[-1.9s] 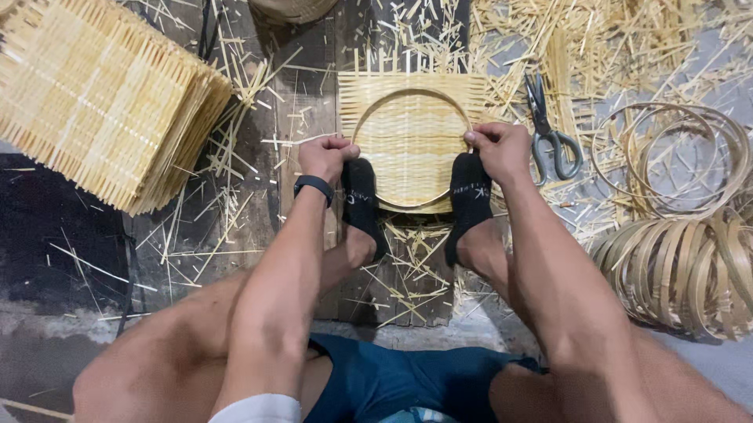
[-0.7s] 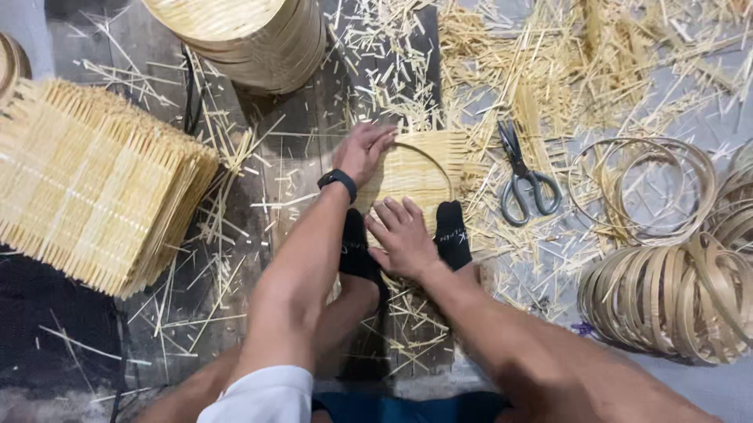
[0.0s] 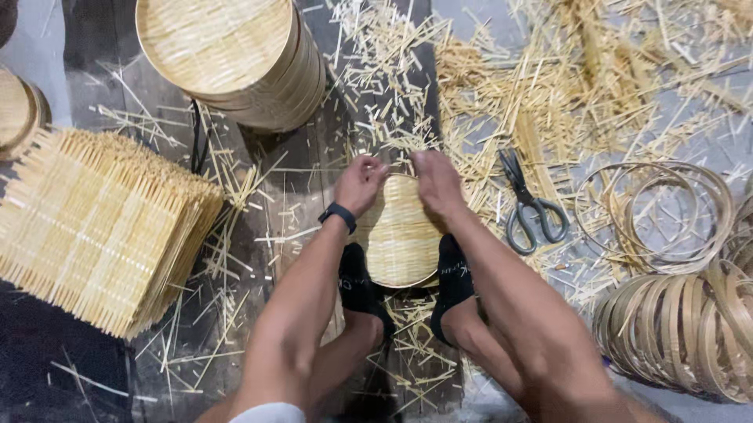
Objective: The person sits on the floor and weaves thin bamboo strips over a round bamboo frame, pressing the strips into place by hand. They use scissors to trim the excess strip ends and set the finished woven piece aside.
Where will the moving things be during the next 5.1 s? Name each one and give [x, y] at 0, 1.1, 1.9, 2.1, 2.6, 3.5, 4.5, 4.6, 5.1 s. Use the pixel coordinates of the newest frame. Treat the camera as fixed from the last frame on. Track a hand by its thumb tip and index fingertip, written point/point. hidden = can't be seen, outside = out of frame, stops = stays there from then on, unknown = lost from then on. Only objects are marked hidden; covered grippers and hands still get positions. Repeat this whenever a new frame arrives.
large metal scissors: [526, 203] [526, 203] [530, 204] [528, 204] [523, 262] [467, 235] [453, 208] [455, 208] [463, 208]
woven bamboo mat: [400, 229] [390, 232] [426, 265] [404, 255] [391, 257] [404, 236] stops
thin bamboo ring: [400, 230] [390, 232] [426, 268] [404, 255] [392, 257] [404, 236] stops
round wooden mold with block handle: hidden hidden [431, 245] [411, 252] [396, 251] [407, 238] [413, 247] [411, 247] [407, 241]
left hand: [387, 167]/[377, 162] [338, 206]/[335, 220] [424, 297]/[432, 287] [379, 300]/[403, 299] [413, 264]/[391, 214] [437, 248]/[410, 213] [415, 283]/[440, 238] [410, 282]/[440, 243] [413, 269]/[446, 247]
right hand: [413, 155]/[407, 167] [368, 176]/[378, 169] [525, 233]/[547, 217] [520, 229]/[548, 211] [507, 271]/[524, 276] [476, 253]/[495, 238] [478, 226]/[494, 206] [481, 226]/[494, 210] [485, 211]/[493, 207]

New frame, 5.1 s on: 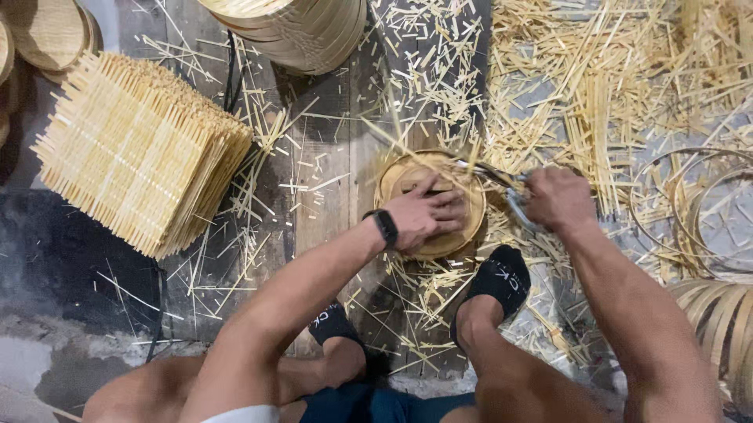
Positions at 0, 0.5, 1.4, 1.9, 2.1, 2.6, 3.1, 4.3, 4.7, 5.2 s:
large metal scissors: [500, 180] [511, 186] [498, 185] [492, 187] [499, 186] [484, 177] [487, 184] [558, 163] stops
woven bamboo mat: [429, 204] [434, 205] [431, 210] [427, 214] [427, 210] [433, 213] [424, 216] [433, 216] [439, 220] [432, 219]
thin bamboo ring: [429, 204] [434, 205] [431, 210] [427, 214] [427, 210] [433, 213] [424, 216] [433, 216] [439, 220] [432, 219]
round wooden mold with block handle: [432, 207] [438, 205] [435, 214] [429, 216] [430, 211] [436, 215] [427, 220] stops
left hand: [435, 237]/[473, 219] [451, 229]/[449, 179] [446, 249]/[459, 198] [423, 263]/[458, 225] [460, 235]/[435, 181] [445, 251]/[453, 192] [411, 258]/[456, 219] [454, 165]/[446, 159] [463, 172]/[454, 166] [402, 190]/[395, 184]
right hand: [524, 186]/[536, 183] [530, 198]/[542, 191] [506, 203]/[536, 181] [514, 200]/[531, 197] [511, 197]/[530, 179] [512, 197]/[532, 180] [509, 198]/[521, 187] [504, 199]/[527, 185] [481, 201]/[487, 203] [474, 223]/[475, 223]

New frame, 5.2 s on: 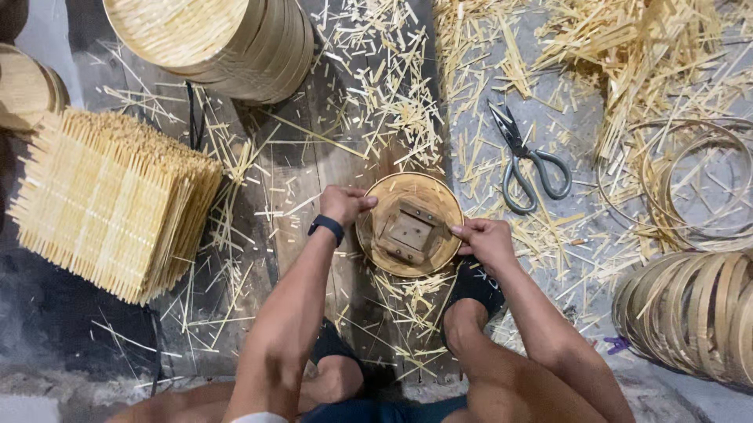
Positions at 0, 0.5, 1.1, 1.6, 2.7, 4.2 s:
woven bamboo mat: [409, 224] [417, 210] [429, 200] [417, 172] [370, 191] [387, 150]
thin bamboo ring: [409, 224] [417, 209] [431, 197] [417, 168] [373, 189] [393, 146]
round wooden mold with block handle: [409, 229] [416, 211] [436, 216] [425, 194] [443, 209] [509, 222]
left hand: [376, 199]/[369, 194] [396, 243]/[401, 239] [379, 237]/[384, 209] [393, 172]/[391, 161] [319, 164]/[330, 176] [347, 203]/[364, 194]
right hand: [450, 223]/[452, 222] [451, 233]/[446, 239] [470, 223]/[451, 197] [413, 211]/[443, 187] [460, 223]/[465, 198] [528, 239]/[519, 218]

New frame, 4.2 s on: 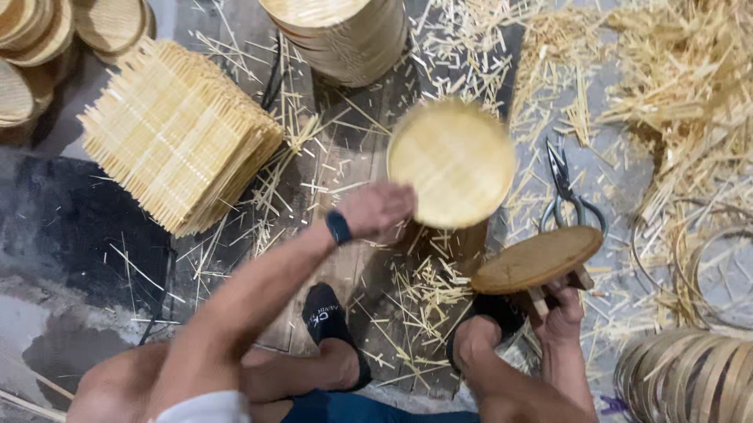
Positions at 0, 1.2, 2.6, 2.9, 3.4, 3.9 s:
woven bamboo mat: [451, 163] outside stops
round wooden mold with block handle: [538, 263] [453, 199] hidden hidden hidden hidden
woven bamboo mat: [172, 134] [172, 134] [446, 213] [440, 212] [415, 214] [441, 216]
left hand: [391, 204]/[409, 200] [405, 177]/[408, 169] [426, 278]/[437, 260] [387, 200]/[381, 194] [364, 206]/[348, 189] [459, 207]/[465, 192]
right hand: [554, 283]/[548, 262] [492, 223]/[483, 213] [491, 227]/[495, 215] [486, 228]/[494, 218] [620, 278]/[644, 272] [604, 385]/[599, 367]

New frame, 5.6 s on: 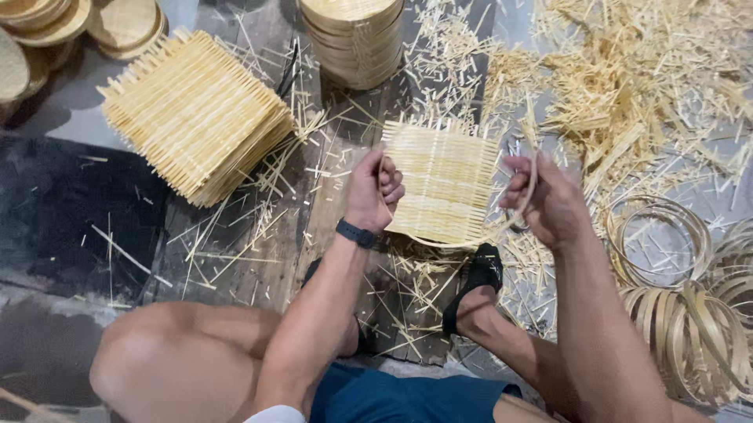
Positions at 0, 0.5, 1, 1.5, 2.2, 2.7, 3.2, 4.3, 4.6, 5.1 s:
thin bamboo ring: [456, 197] [447, 228] [455, 210] [446, 201] [427, 193] [428, 192] [426, 192] [436, 187] [431, 187] [429, 189]
left hand: [382, 143]/[385, 169] [407, 147]/[392, 169] [390, 143]/[389, 166] [383, 147]/[385, 166] [382, 182]/[376, 178] [383, 181]/[377, 180] [385, 177]/[381, 176] [436, 139]/[438, 139] [437, 133]/[439, 137] [448, 152]/[432, 142]
right hand: [544, 152]/[506, 164] [522, 168]/[498, 190] [545, 163]/[513, 182] [534, 162]/[504, 175] [476, 195]/[480, 189] [475, 193]/[480, 189] [471, 190]/[474, 188] [402, 234]/[411, 191] [448, 149]/[452, 135] [491, 138]/[488, 132]

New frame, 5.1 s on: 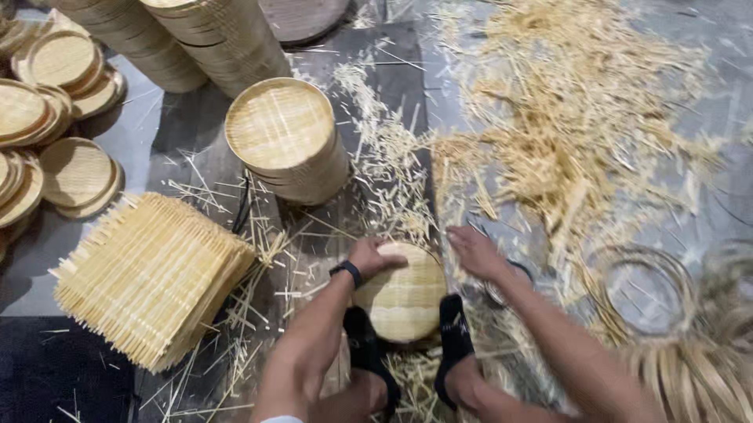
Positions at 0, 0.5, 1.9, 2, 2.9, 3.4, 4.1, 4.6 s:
large metal scissors: [500, 273] [500, 273] [462, 296] [471, 299] [457, 285] [456, 283] [447, 278] [465, 283]
woven bamboo mat: [400, 291] [403, 301] [407, 303] [407, 303] [405, 302] [403, 309] stops
thin bamboo ring: [400, 293] [402, 301] [406, 303] [407, 303] [405, 302] [404, 309] stops
left hand: [410, 253]/[393, 243] [394, 350]/[395, 325] [408, 327]/[420, 282] [406, 327]/[423, 284] [429, 324]/[397, 279] [420, 338]/[424, 302] [423, 333]/[401, 280] [402, 340]/[425, 291]
right hand: [446, 233]/[443, 224] [516, 309]/[524, 302] [473, 319]/[494, 308] [479, 314]/[493, 305] [470, 302]/[487, 286] [474, 294]/[480, 282] stops

